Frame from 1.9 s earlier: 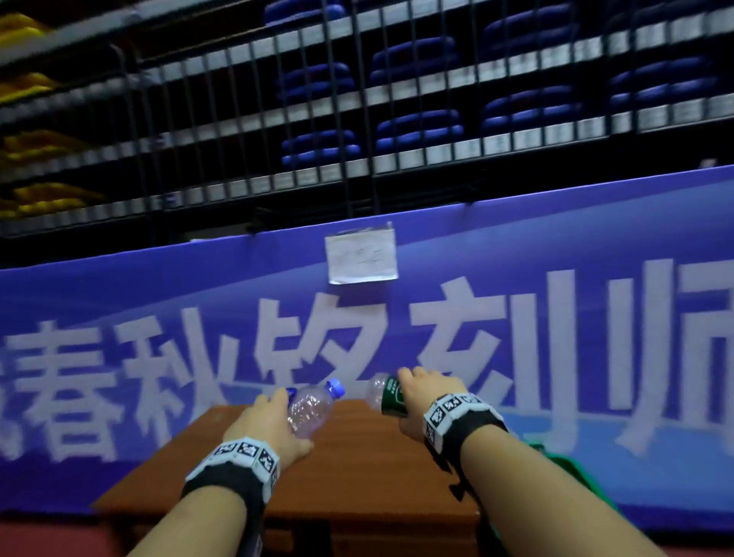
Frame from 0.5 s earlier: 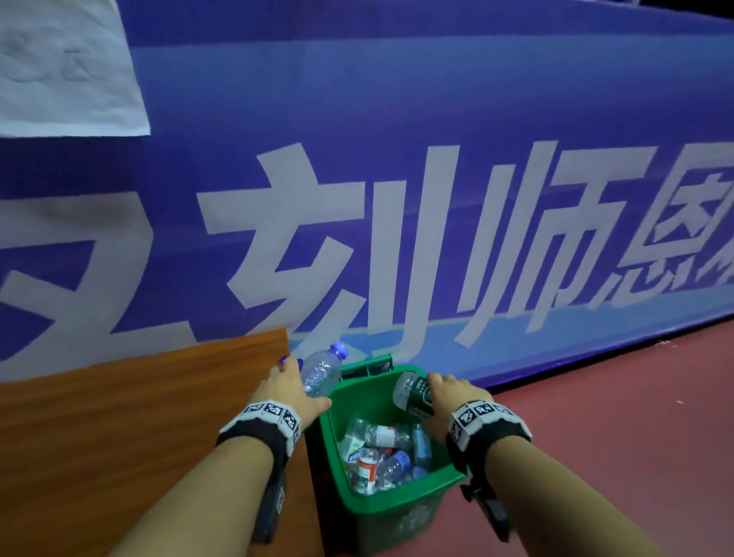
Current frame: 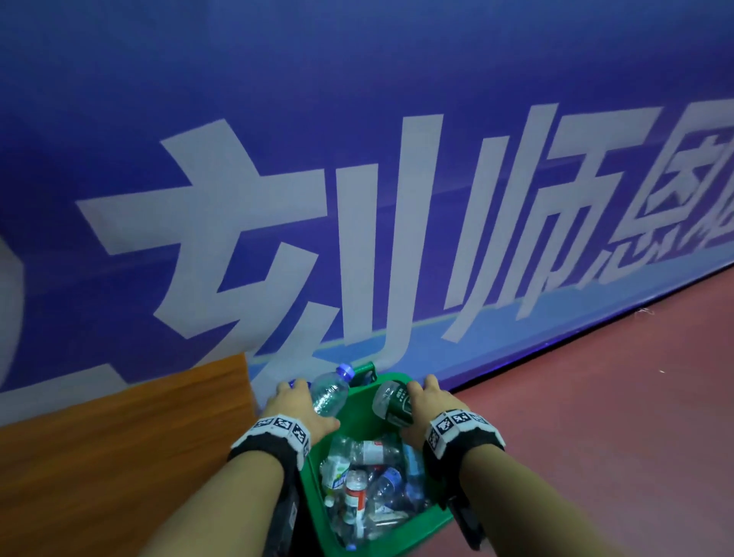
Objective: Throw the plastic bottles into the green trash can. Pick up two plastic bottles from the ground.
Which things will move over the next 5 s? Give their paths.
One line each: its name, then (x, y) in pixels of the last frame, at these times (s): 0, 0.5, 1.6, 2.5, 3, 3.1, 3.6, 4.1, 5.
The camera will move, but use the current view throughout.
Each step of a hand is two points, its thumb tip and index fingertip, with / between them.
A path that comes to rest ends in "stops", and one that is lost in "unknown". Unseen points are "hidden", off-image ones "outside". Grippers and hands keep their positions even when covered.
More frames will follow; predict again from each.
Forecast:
clear bottle with dark green label: (397, 404) (391, 362) hidden hidden hidden hidden hidden hidden hidden
left hand: (338, 422)/(304, 390) (362, 378)/(323, 370) outside unknown
right hand: (405, 433)/(413, 397) (400, 377)/(397, 349) outside unknown

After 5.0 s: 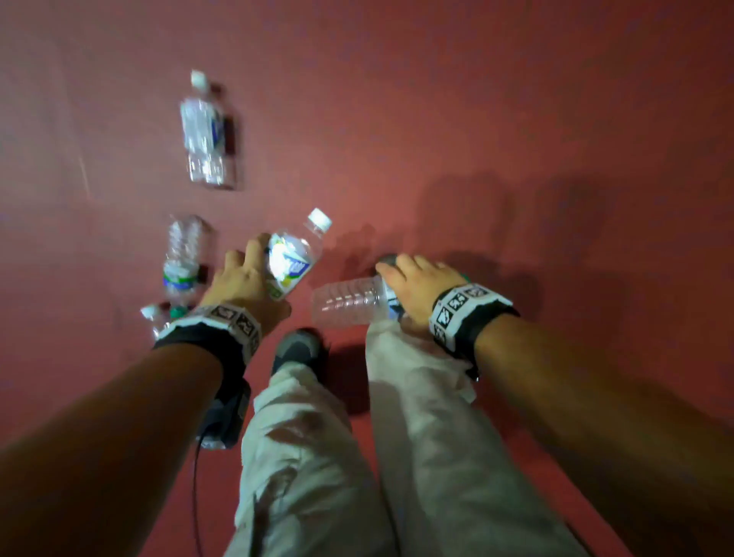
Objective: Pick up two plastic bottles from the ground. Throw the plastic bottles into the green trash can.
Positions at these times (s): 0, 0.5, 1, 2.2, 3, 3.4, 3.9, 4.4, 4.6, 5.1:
white-capped bottle with blue and lime label: (289, 257) hidden hidden hidden hidden hidden outside outside outside outside
clear bottle with green cap and blue label: (365, 300) outside hidden hidden hidden hidden outside outside outside outside

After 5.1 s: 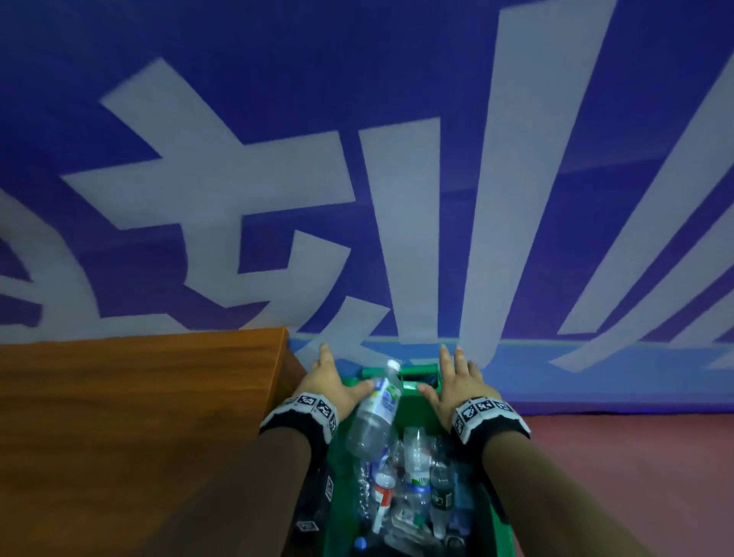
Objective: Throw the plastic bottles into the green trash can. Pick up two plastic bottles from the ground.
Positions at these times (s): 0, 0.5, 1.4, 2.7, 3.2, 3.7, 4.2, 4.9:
left hand: (371, 379)/(320, 340) outside unknown
right hand: (420, 382)/(444, 346) outside unknown

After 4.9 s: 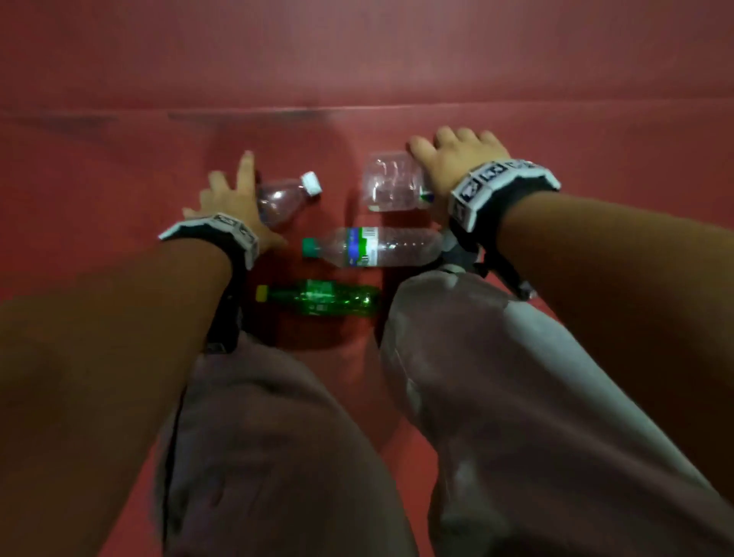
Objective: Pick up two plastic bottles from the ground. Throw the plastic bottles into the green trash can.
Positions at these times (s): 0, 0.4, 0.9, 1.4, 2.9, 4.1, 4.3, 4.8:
squarish clear bottle with white cap and pale label: (405, 181) (405, 229) hidden hidden hidden hidden hidden hidden
left hand: (288, 246)/(250, 156) (283, 249)/(252, 186) unknown
right hand: (438, 207)/(420, 145) (437, 260)/(428, 200) unknown

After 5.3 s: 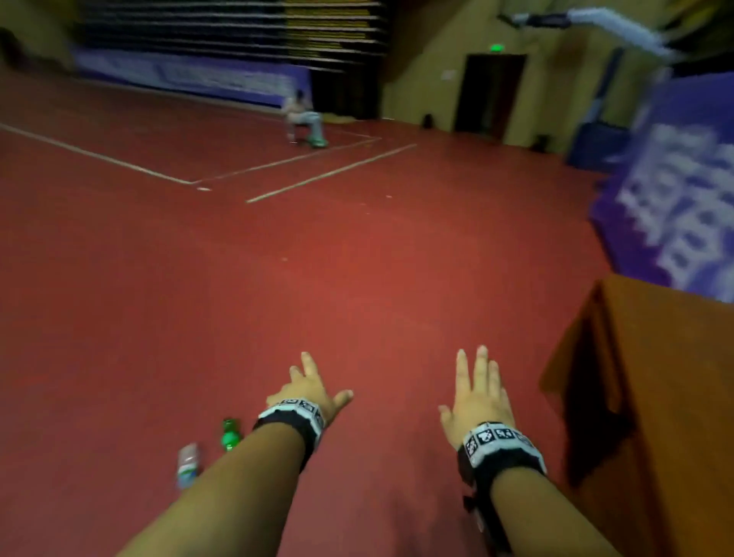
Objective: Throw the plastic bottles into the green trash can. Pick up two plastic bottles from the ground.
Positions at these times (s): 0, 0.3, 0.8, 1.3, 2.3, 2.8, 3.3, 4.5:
green soda bottle with yellow cap: (231, 434) (231, 434) (231, 434) (231, 434) (228, 420) (235, 396) (211, 387) (458, 194)
clear bottle with green cap and blue-green label: (188, 466) (188, 466) (188, 466) (188, 466) (188, 466) (184, 462) (158, 443) (441, 141)
left hand: (351, 385)/(302, 347) (180, 376)/(118, 365) (106, 326)/(37, 332) (110, 349)/(67, 354) (191, 440)/(154, 446) (207, 446)/(170, 460) (167, 440)/(142, 435) (414, 161)/(429, 129)
right hand: (441, 403)/(468, 347) (300, 329)/(305, 282) (193, 304)/(177, 270) (184, 322)/(155, 303) (240, 407)/(238, 407) (244, 390)/(242, 386) (217, 388)/(223, 379) (429, 213)/(466, 204)

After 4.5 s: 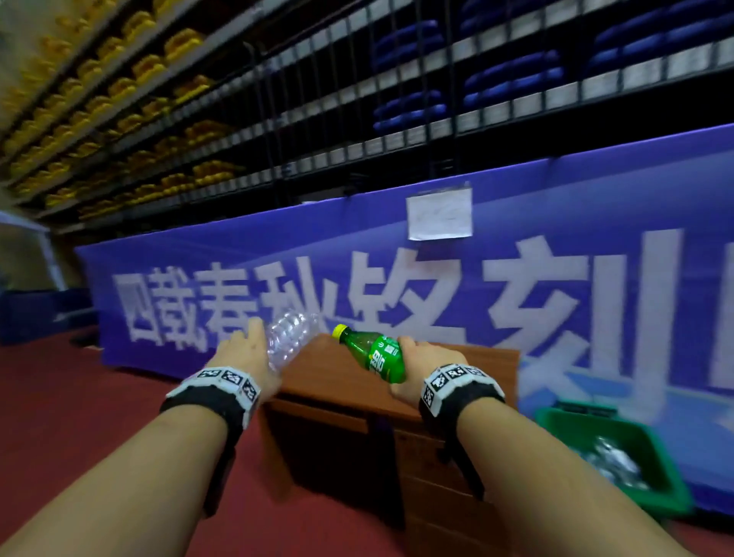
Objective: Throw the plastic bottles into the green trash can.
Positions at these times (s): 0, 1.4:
green soda bottle with yellow cap: (376, 354) (618, 356)
clear bottle with green cap and blue-green label: (288, 336) (541, 317)
left hand: (274, 373)/(257, 336) (535, 328)/(526, 296)
right hand: (389, 381)/(399, 351) (621, 374)/(645, 360)

